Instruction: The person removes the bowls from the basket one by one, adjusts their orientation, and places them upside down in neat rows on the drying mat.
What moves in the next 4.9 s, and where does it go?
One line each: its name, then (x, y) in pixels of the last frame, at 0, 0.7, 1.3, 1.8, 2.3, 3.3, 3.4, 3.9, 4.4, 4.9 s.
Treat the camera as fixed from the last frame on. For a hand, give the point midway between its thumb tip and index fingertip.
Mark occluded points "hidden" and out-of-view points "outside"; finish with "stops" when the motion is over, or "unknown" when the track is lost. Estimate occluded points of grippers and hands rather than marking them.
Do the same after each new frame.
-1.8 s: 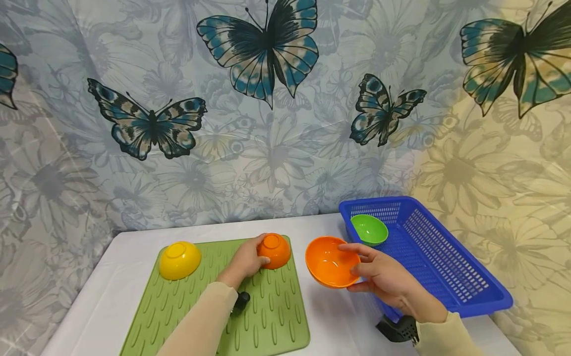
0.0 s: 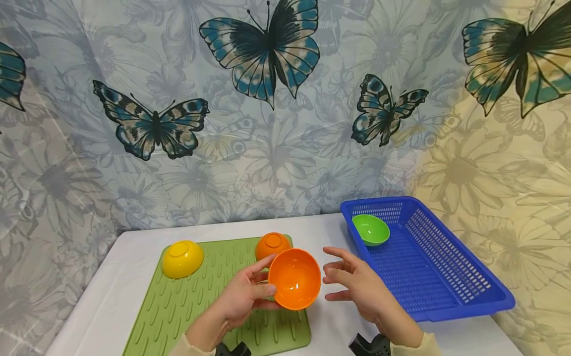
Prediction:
orange plastic bowl: (294, 279) (300, 286) (303, 305) (302, 309) (298, 298) (271, 299) (258, 299) (200, 304) (166, 315) (163, 319)
left hand: (288, 272) (298, 303) (299, 328) (302, 334) (304, 300) (273, 297) (262, 297) (202, 303) (167, 314) (163, 320)
right hand: (330, 261) (328, 263) (318, 279) (317, 285) (313, 279) (282, 292) (271, 291) (211, 297) (179, 306) (176, 311)

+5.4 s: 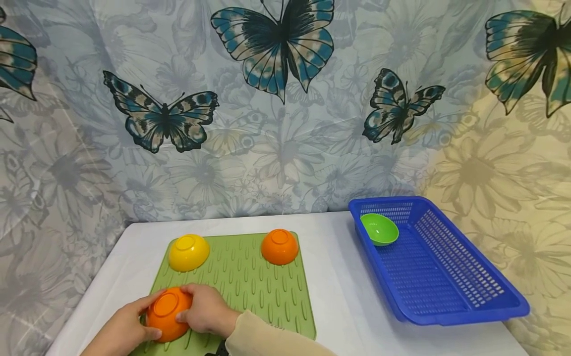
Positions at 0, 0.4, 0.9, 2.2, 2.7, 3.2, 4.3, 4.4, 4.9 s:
green plastic bowl: (379, 229) (379, 229) (379, 229) hidden (391, 238) (401, 234) (362, 227) (354, 233) (315, 261)
left hand: (171, 315) (175, 310) (174, 311) (176, 310) (176, 311) (175, 310) (183, 301) (202, 290) (269, 270)
right hand: (183, 306) (185, 307) (233, 242) unknown

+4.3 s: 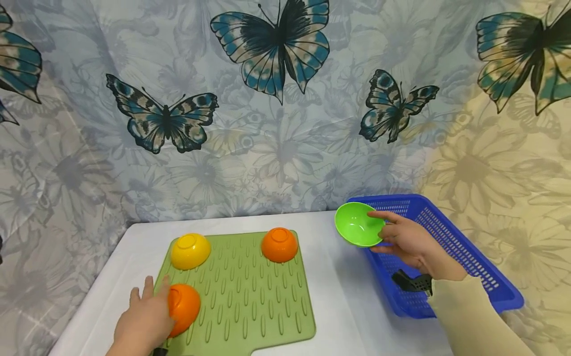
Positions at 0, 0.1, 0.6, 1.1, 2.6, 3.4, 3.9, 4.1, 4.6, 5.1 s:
green plastic bowl: (360, 224) (351, 230) (313, 257) (297, 276) (291, 282) (294, 300) (293, 297) (290, 298) (286, 308) (285, 315)
left hand: (185, 298) (203, 286) (269, 265) (282, 265) (287, 298) (294, 321) (292, 299) (290, 298) (284, 308) (285, 316)
right hand: (381, 225) (373, 230) (336, 254) (321, 271) (332, 244) (306, 279) (304, 277) (301, 280) (295, 292) (295, 298)

